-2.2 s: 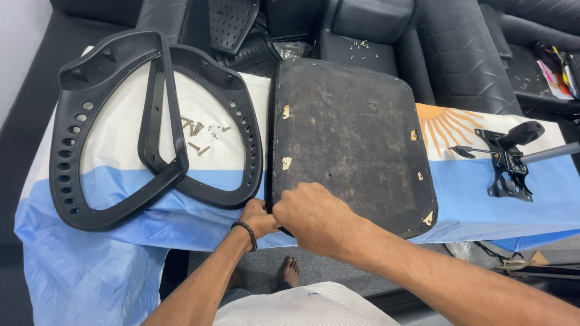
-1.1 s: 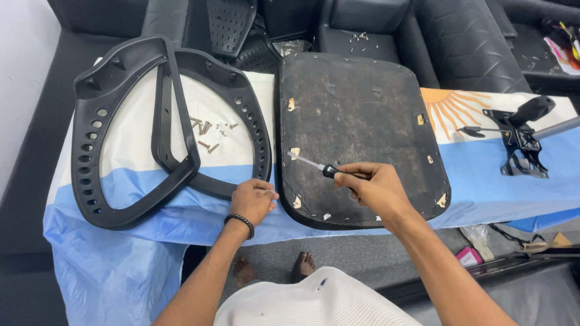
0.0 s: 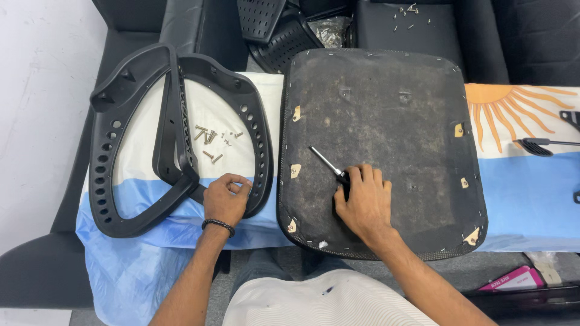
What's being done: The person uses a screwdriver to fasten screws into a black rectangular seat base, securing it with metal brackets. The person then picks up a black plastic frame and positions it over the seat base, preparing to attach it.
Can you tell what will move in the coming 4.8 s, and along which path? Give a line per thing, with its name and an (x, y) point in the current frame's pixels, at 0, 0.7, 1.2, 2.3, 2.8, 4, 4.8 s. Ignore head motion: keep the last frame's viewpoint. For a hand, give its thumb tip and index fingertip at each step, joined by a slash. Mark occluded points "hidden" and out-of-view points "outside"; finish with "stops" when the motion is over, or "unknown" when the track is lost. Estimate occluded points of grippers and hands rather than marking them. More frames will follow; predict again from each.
black-handled screwdriver: (335, 170) (239, 130) (225, 136) (336, 111) (414, 127) (344, 197) (335, 155)
black plastic armrest frame: (179, 113) (179, 113) (199, 104) (283, 90) (367, 109) (378, 100) (353, 109)
left hand: (250, 183)/(247, 184) (166, 160)/(152, 152) (167, 165)/(150, 154) (208, 154)/(212, 156) (297, 162)/(294, 175) (304, 141)/(289, 140) (278, 160)/(275, 162)
right hand: (342, 187)/(351, 170) (216, 154)/(242, 151) (205, 162)/(232, 149) (320, 139)/(326, 127) (400, 143)/(410, 127) (340, 212)/(344, 184) (336, 170)/(342, 169)

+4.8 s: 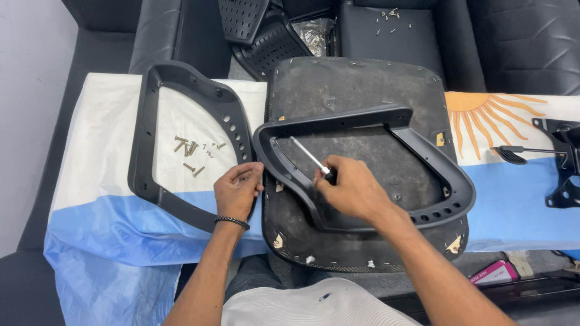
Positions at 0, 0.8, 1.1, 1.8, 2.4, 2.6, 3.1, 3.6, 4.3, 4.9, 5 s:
black-handled screwdriver: (319, 165) (304, 166) (309, 165) (330, 165) (330, 159) (317, 157) stops
black plastic armrest frame: (337, 121) (334, 122) (336, 120) (322, 115) (331, 117) stops
bunch of metal screws: (187, 149) (187, 149) (176, 139) (183, 148) (181, 147) (180, 146) (185, 145) (184, 143) (191, 137) (187, 136) (189, 145)
left hand: (261, 168)/(258, 169) (212, 161)/(212, 158) (212, 160)/(210, 156) (195, 150)/(189, 149) (201, 161)/(203, 164) (210, 161)/(202, 159) (209, 154)/(207, 160) (198, 150)/(194, 147) (202, 147)/(197, 142) (190, 138)/(199, 145) (187, 146)/(196, 147)
right hand: (320, 180)/(326, 178) (305, 178)/(308, 178) (307, 176)/(310, 176) (326, 178)/(328, 175) (326, 171)/(326, 171) (313, 167)/(314, 167) stops

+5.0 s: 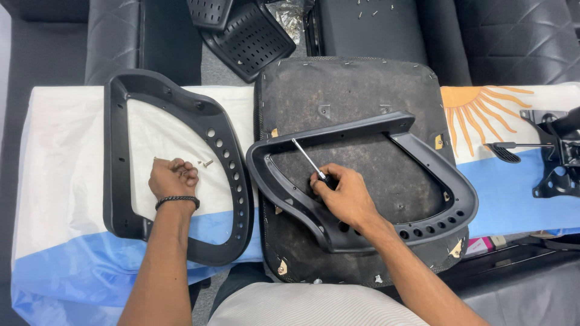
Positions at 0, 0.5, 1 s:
left hand: (170, 160)/(181, 160) (197, 169)/(190, 160) (196, 161)/(191, 161)

